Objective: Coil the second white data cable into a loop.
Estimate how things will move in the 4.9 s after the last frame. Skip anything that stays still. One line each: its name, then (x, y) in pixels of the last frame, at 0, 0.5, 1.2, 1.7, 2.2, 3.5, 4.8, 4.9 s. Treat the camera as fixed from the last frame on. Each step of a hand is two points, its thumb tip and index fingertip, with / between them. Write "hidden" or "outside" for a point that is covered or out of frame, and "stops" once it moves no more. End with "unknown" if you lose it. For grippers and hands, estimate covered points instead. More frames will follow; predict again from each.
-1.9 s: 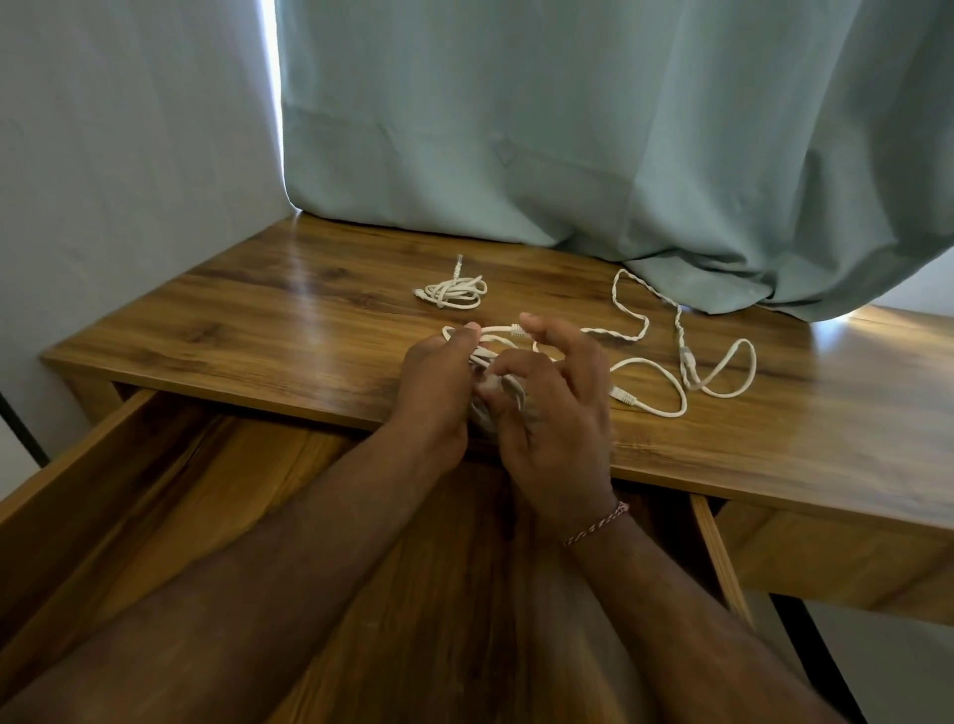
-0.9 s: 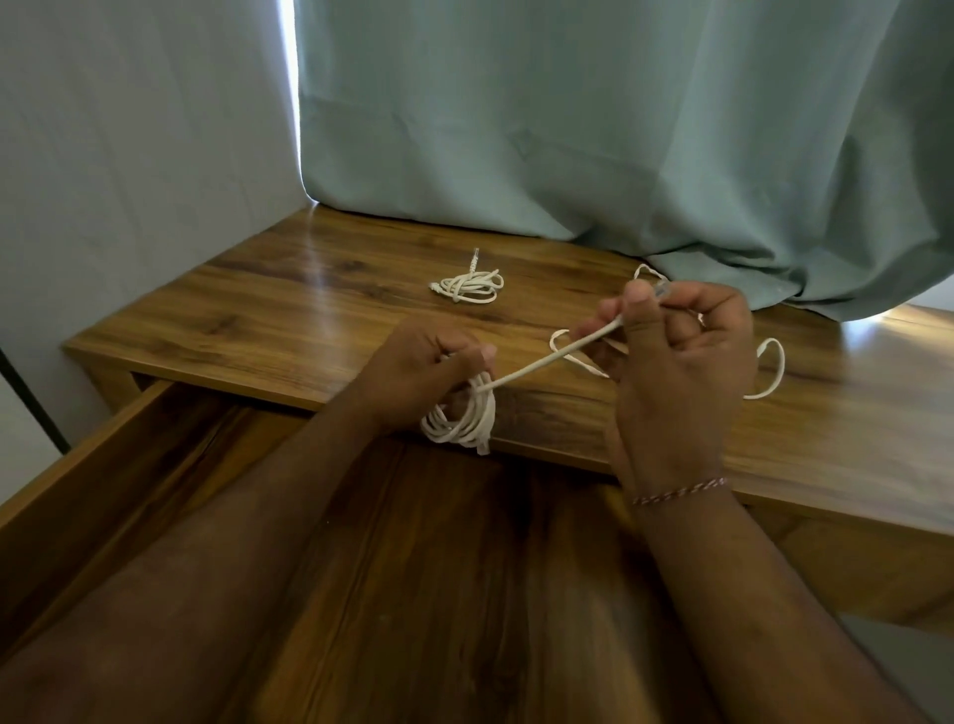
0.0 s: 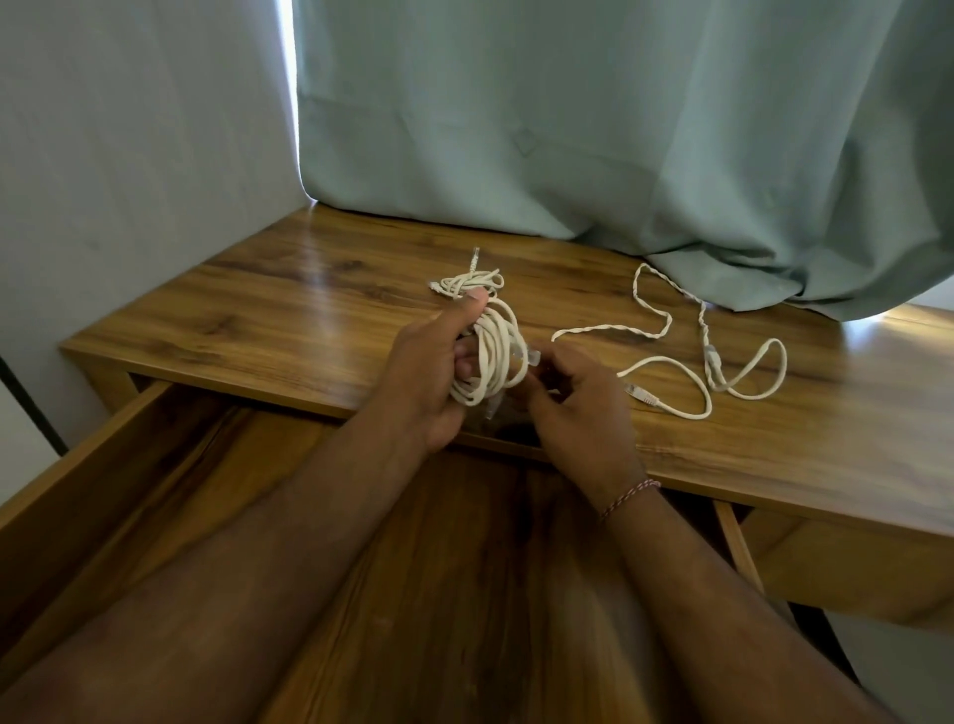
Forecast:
white data cable: (492, 354) (527, 382) (514, 372) (516, 364) (505, 353) (464, 349) (512, 356) (510, 356)
left hand: (487, 294)/(498, 329) (534, 326)/(532, 352) (514, 320)/(523, 343) (516, 324)/(504, 341) (505, 305)/(495, 322) (453, 264)/(454, 301) (504, 347)/(499, 316) (506, 349)/(501, 319)
right hand: (516, 371)/(510, 345) (565, 360)/(563, 351) (535, 353)/(531, 348) (496, 386)/(517, 331) (573, 321)/(563, 326) (470, 387)/(486, 439) (527, 389)/(544, 369) (525, 388)/(544, 368)

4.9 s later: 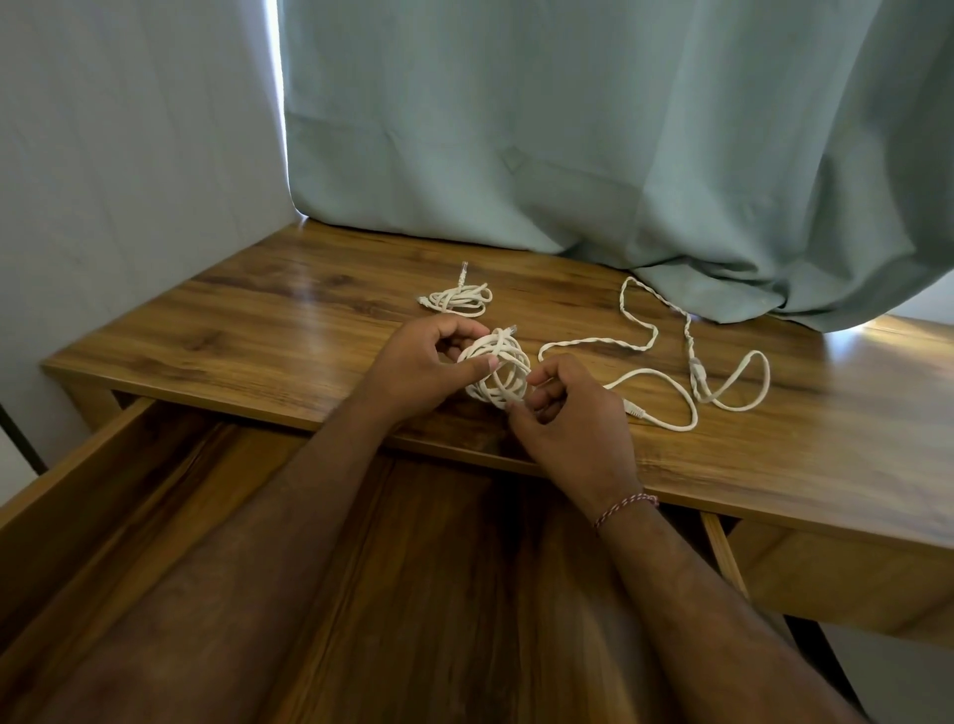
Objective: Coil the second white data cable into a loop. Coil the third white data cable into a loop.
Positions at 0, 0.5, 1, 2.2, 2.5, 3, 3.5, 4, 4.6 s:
white data cable: (496, 369) (405, 286) (381, 292) (388, 298) stops
white data cable with kinks: (666, 352) (666, 352) (666, 352) (625, 322) (586, 327) (590, 334) (539, 460) (535, 393) (555, 392)
left hand: (493, 362)/(488, 333) (411, 309)/(398, 286) (382, 322)/(373, 301) (577, 346)/(570, 352) (558, 395)/(567, 395) (462, 419)/(525, 370) (474, 412)/(490, 438) (460, 309)/(501, 272) (561, 407)/(595, 399)
right hand: (511, 401)/(530, 381) (524, 397)/(535, 365) (517, 395)/(525, 367) (606, 357)/(600, 358) (577, 343)/(555, 364) (469, 407)/(484, 448) (589, 348)/(615, 392) (575, 352)/(584, 385) (653, 330)/(612, 297)

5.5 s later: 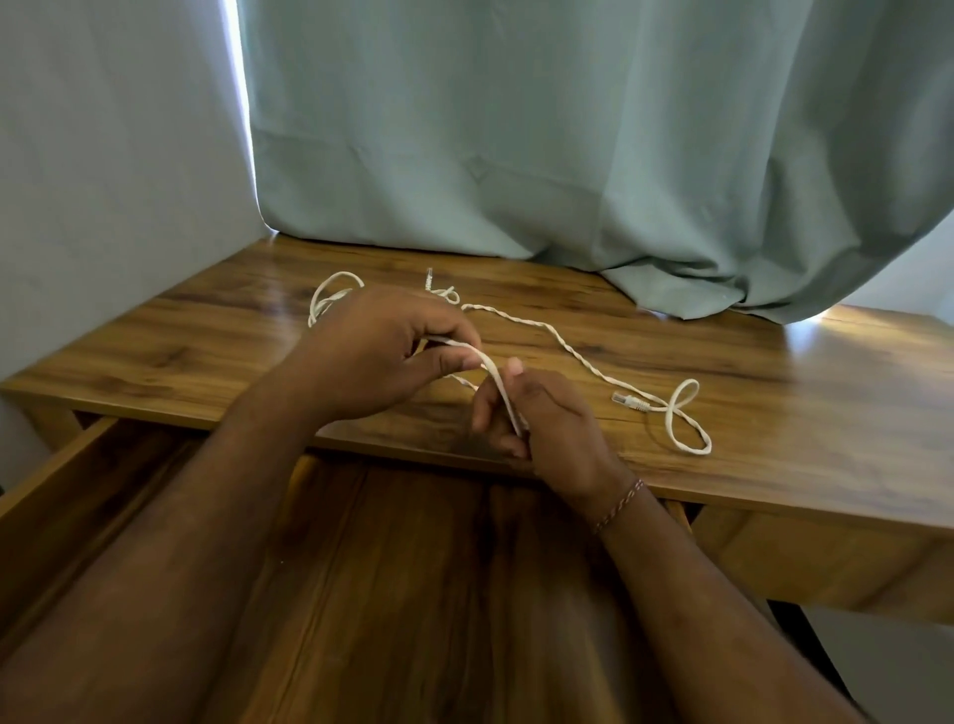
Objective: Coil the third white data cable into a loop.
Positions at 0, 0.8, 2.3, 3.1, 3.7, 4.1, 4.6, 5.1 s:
white data cable with kinks: (514, 370) (554, 383) (524, 391) (567, 388) (617, 377) (556, 368) (533, 399) (514, 403)
left hand: (481, 355)/(479, 356) (504, 404)/(524, 384) (492, 350)/(499, 335) (500, 397)/(500, 397) (519, 431)/(512, 429) (501, 380)/(507, 374) (502, 358)/(509, 353) (497, 343)/(521, 345)
right hand: (512, 354)/(479, 422) (581, 330)/(541, 326) (517, 344)/(483, 413) (608, 331)/(582, 335) (596, 352)/(584, 344) (517, 354)/(516, 393) (502, 371)/(507, 430) (523, 354)/(513, 409)

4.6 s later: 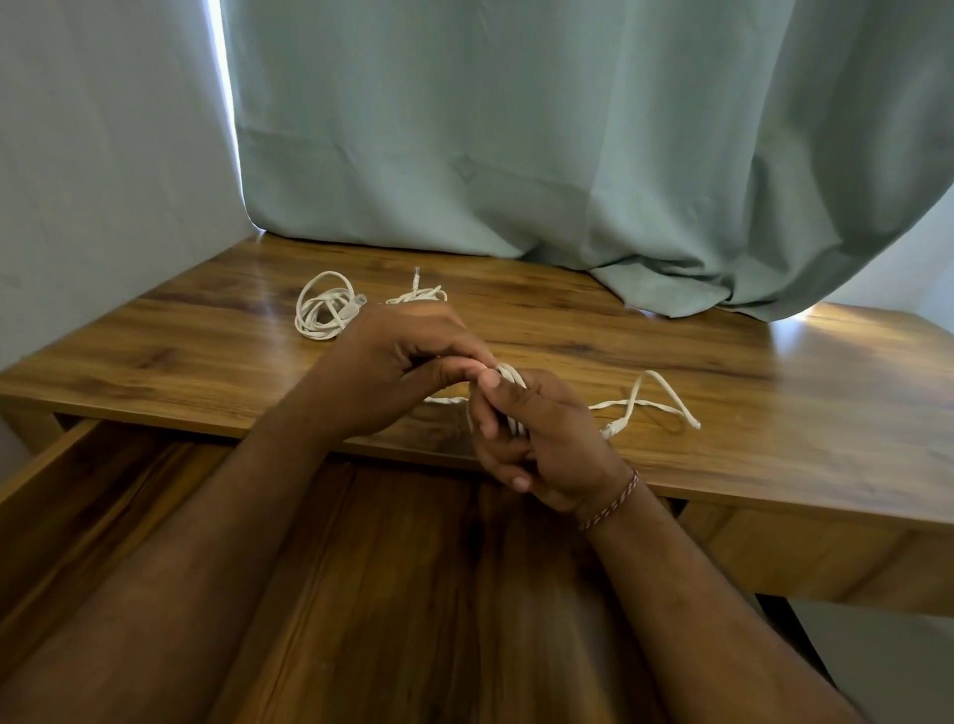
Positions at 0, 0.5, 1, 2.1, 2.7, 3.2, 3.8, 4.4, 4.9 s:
white data cable with kinks: (516, 399) (497, 403) (544, 390) (513, 383) (513, 408) (531, 396) (548, 370) (497, 388) (520, 375)
left hand: (484, 358)/(492, 352) (480, 343)/(504, 345) (502, 364)/(526, 386) (494, 425)/(492, 426) (491, 362)/(501, 354) (500, 394)/(525, 375) (468, 412)/(491, 402) (438, 330)/(443, 326) (399, 289)/(412, 252)
right hand: (485, 371)/(490, 430) (505, 354)/(495, 409) (581, 329)/(564, 339) (495, 354)/(491, 420) (500, 380)/(499, 432) (550, 339)/(532, 344) (509, 364)/(510, 384) (470, 396)/(488, 451) (517, 354)/(515, 393)

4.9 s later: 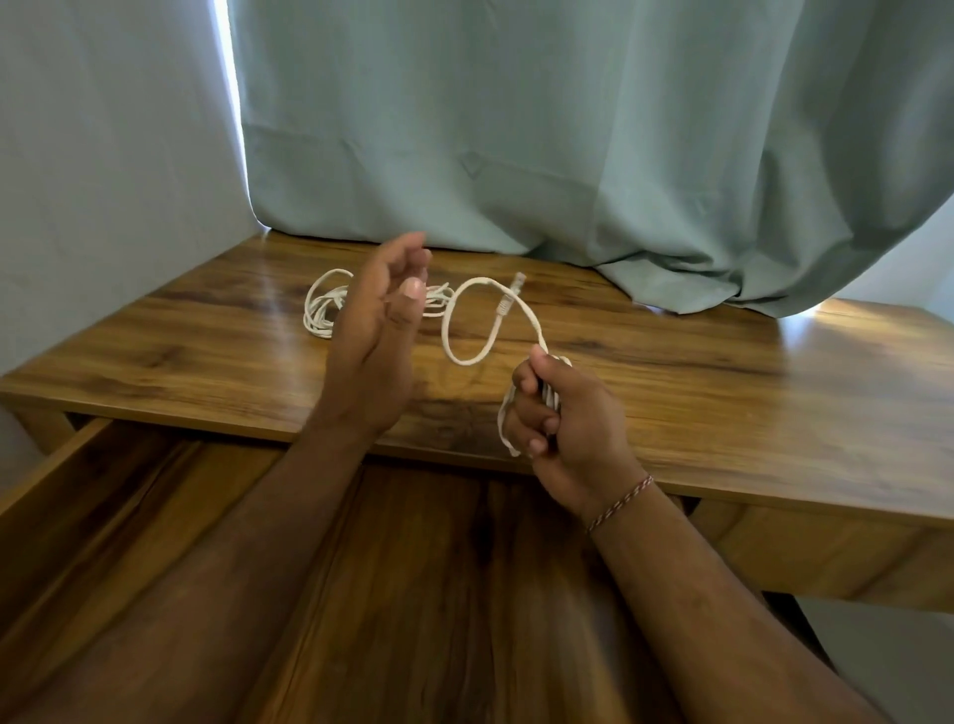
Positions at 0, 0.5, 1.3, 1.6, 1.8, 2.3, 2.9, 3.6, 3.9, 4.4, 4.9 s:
white data cable with kinks: (534, 373) (506, 379) (481, 378) (457, 410) (449, 435) (437, 446) (399, 404) (447, 400) (442, 395) (453, 383) (458, 373)
left hand: (413, 286)/(425, 249) (537, 343)/(548, 386) (480, 325)/(480, 382) (477, 346)/(472, 382) (499, 383)/(476, 424) (496, 413)/(468, 447) (410, 340)/(392, 371) (432, 342)/(434, 368) (433, 345)/(449, 371) (420, 327)/(450, 358) (419, 312)/(445, 373)
right hand: (530, 352)/(529, 391) (519, 364)/(515, 409) (485, 378)/(483, 399) (512, 354)/(487, 389) (501, 385)/(496, 328) (491, 389)/(480, 376) (491, 381)/(479, 374) (471, 412)/(452, 398) (473, 394)/(472, 360) (425, 443)/(469, 328) (455, 391)/(445, 375)

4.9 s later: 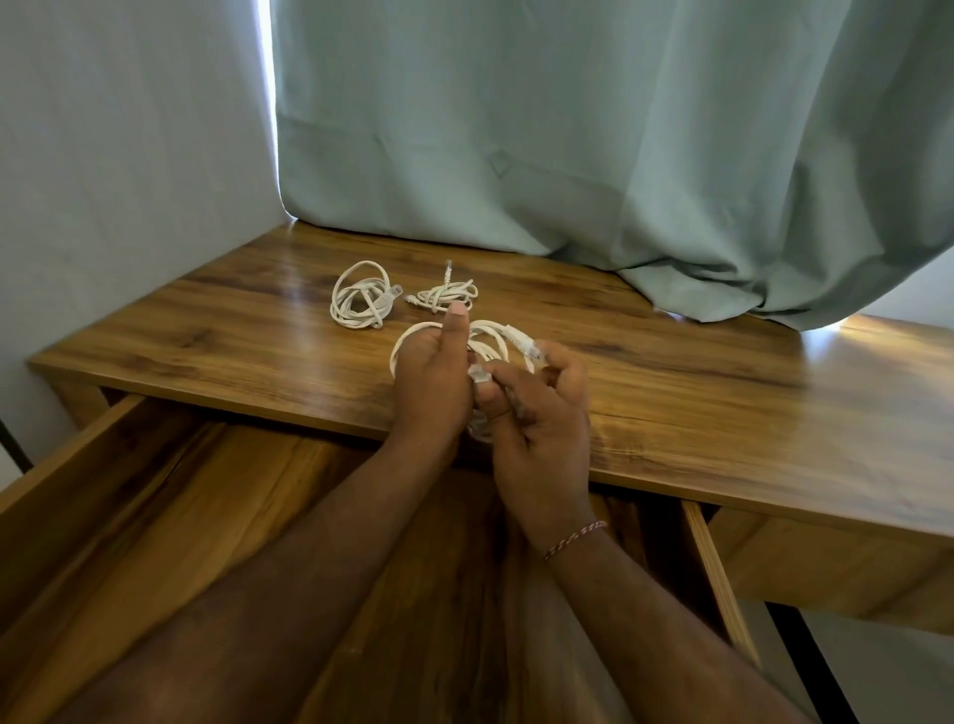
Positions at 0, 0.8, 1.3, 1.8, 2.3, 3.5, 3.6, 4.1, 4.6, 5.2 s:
white data cable with kinks: (489, 361) (481, 394) (469, 372) (467, 378) (481, 353) (511, 386) (515, 388) (482, 367) (489, 372) (432, 355)
left hand: (453, 300)/(475, 361) (510, 328)/(471, 381) (490, 322)/(456, 360) (465, 323)/(448, 356) (466, 308)/(454, 341) (500, 332)/(521, 364) (500, 330)/(521, 373) (457, 319)/(472, 348) (463, 312)/(465, 352) (410, 296)/(410, 317)
right hand: (487, 378)/(477, 363) (589, 354)/(568, 347) (670, 368)/(657, 357) (655, 348)/(667, 343) (546, 395)/(526, 371) (520, 366)/(512, 346) (516, 365)/(506, 344) (559, 346)/(557, 337) (536, 342)/(521, 343) (593, 336)/(575, 325)

